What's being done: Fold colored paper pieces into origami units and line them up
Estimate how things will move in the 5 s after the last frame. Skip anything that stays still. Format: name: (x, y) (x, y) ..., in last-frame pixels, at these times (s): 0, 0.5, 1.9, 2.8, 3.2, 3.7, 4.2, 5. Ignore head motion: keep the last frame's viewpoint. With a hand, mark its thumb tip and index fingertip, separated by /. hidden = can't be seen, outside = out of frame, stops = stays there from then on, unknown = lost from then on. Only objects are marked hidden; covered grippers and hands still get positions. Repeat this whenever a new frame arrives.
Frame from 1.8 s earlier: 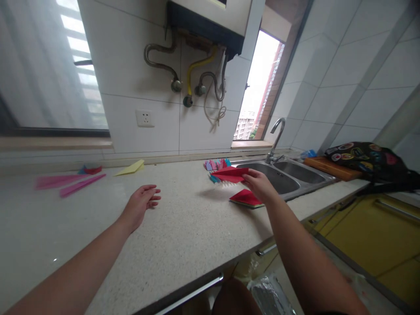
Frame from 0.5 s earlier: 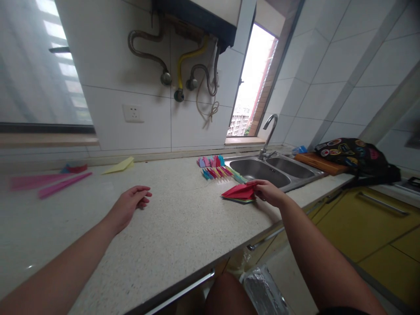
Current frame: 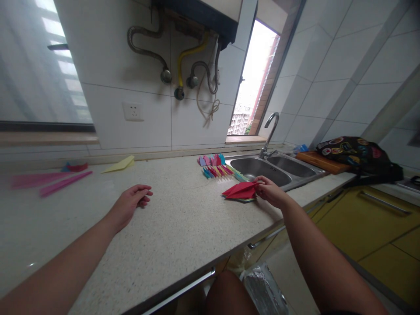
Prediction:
right hand: (254, 187)/(255, 182) (255, 185)/(256, 186) (257, 185)/(255, 187) (256, 188)/(255, 189) (251, 187)/(249, 185) (247, 184)/(242, 186) (248, 188)/(243, 190) (250, 190)/(247, 191)

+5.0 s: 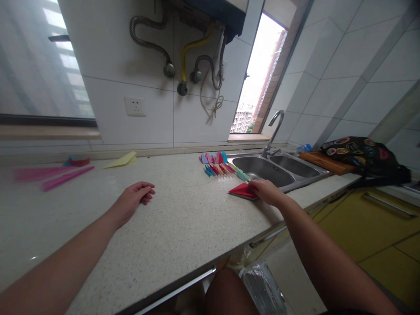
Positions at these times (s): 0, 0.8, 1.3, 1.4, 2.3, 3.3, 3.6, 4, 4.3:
yellow paper airplane: (123, 160) (123, 160) (123, 160) (123, 160) (123, 160) (127, 156) (129, 156) (144, 166) (151, 168)
left hand: (152, 187)/(154, 187) (152, 187)/(154, 187) (151, 185)/(153, 185) (152, 185)/(153, 185) (156, 189)/(158, 189) (118, 166)/(115, 156) (119, 165)/(119, 163) (136, 177)/(136, 181) (150, 185)/(152, 187)
right hand: (253, 189)/(249, 190) (239, 181)/(232, 178) (161, 195)/(153, 192) (165, 196)/(154, 189) (175, 191)/(172, 188) (170, 186)/(168, 183) unknown

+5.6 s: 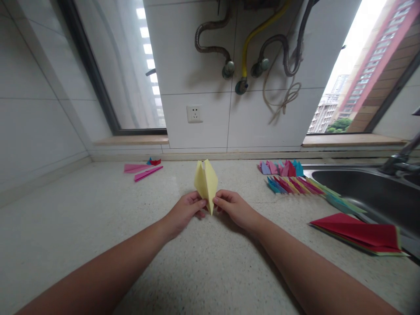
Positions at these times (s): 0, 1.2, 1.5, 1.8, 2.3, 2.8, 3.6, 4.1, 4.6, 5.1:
yellow paper airplane: (207, 183) (221, 187) (221, 185) (224, 190) (225, 192) (226, 190) (219, 198) (213, 196) (223, 183) (223, 194)
left hand: (209, 202)/(212, 200) (206, 197)/(207, 195) (209, 201)/(209, 196) (211, 205)/(211, 202) (210, 206)/(210, 204) (206, 197)/(210, 199) (202, 197)/(201, 193) (200, 195)/(198, 192) (193, 188)/(202, 190) (210, 207)/(211, 195)
right hand: (213, 200)/(214, 205) (219, 191)/(218, 194) (220, 192)/(218, 188) (221, 193)/(222, 181) (225, 189)/(220, 185) (238, 177)/(224, 182) (232, 182)/(227, 186) (228, 190)/(225, 186) (238, 179)/(235, 181) (231, 185)/(230, 187)

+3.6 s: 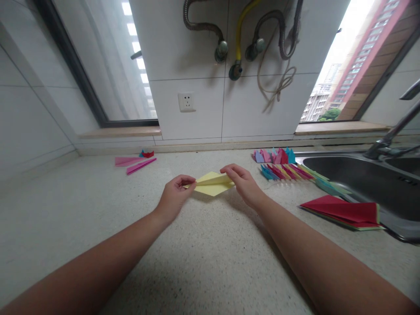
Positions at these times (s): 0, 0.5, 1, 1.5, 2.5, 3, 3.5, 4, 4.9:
yellow paper airplane: (213, 184) (207, 182) (217, 169) (218, 181) (210, 191) (246, 187) (371, 196) (359, 203) (347, 210)
left hand: (197, 185)/(195, 181) (194, 183)/(193, 181) (186, 176)/(196, 178) (204, 194)/(205, 182) (206, 194)/(207, 195) (202, 191)/(206, 192) (207, 201)/(210, 202) stops
right hand: (226, 169)/(222, 173) (222, 176)/(220, 174) (232, 166)/(230, 168) (225, 172)/(224, 174) (223, 183)/(221, 176) (268, 182)/(264, 175) (411, 200)/(401, 194) (401, 207)/(391, 203) (373, 208)/(356, 198)

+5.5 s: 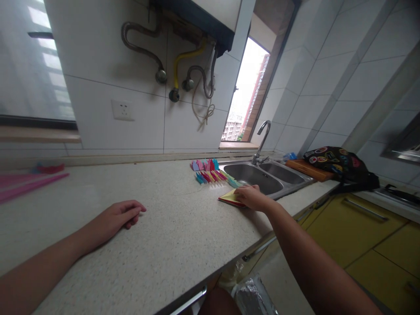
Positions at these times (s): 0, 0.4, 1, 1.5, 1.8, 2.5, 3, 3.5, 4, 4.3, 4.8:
magenta paper airplane: (33, 186) (33, 186) (33, 186) (33, 186) (39, 176) (80, 176) (128, 177) (136, 203) (119, 190) (125, 194) (123, 196)
left hand: (142, 209)/(146, 213) (142, 208)/(146, 212) (138, 202)/(140, 208) (75, 174)/(79, 174) (44, 176)/(41, 172) unknown
right hand: (239, 197)/(235, 197) (196, 194)/(192, 195) (143, 201)/(140, 200) (144, 199)/(140, 199) (144, 198)/(139, 198) (145, 198)/(141, 198) (147, 197)/(142, 196) (143, 194)/(140, 194) (140, 195)/(137, 194) (139, 195)/(137, 192) (140, 194)/(135, 195)

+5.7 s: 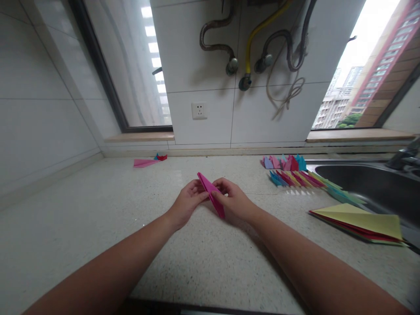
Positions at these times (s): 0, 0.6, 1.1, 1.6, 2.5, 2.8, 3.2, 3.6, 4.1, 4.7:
magenta paper airplane: (211, 192) (203, 193) (212, 185) (208, 187) (207, 189) (210, 190) stops
left hand: (210, 193)/(208, 184) (211, 198)/(206, 191) (204, 189)/(203, 186) (206, 193)/(204, 184) (210, 197)/(208, 183) (211, 198)/(209, 187) (208, 192)/(207, 192) (204, 187)/(204, 188) (204, 187)/(206, 185) (206, 194)/(206, 187)

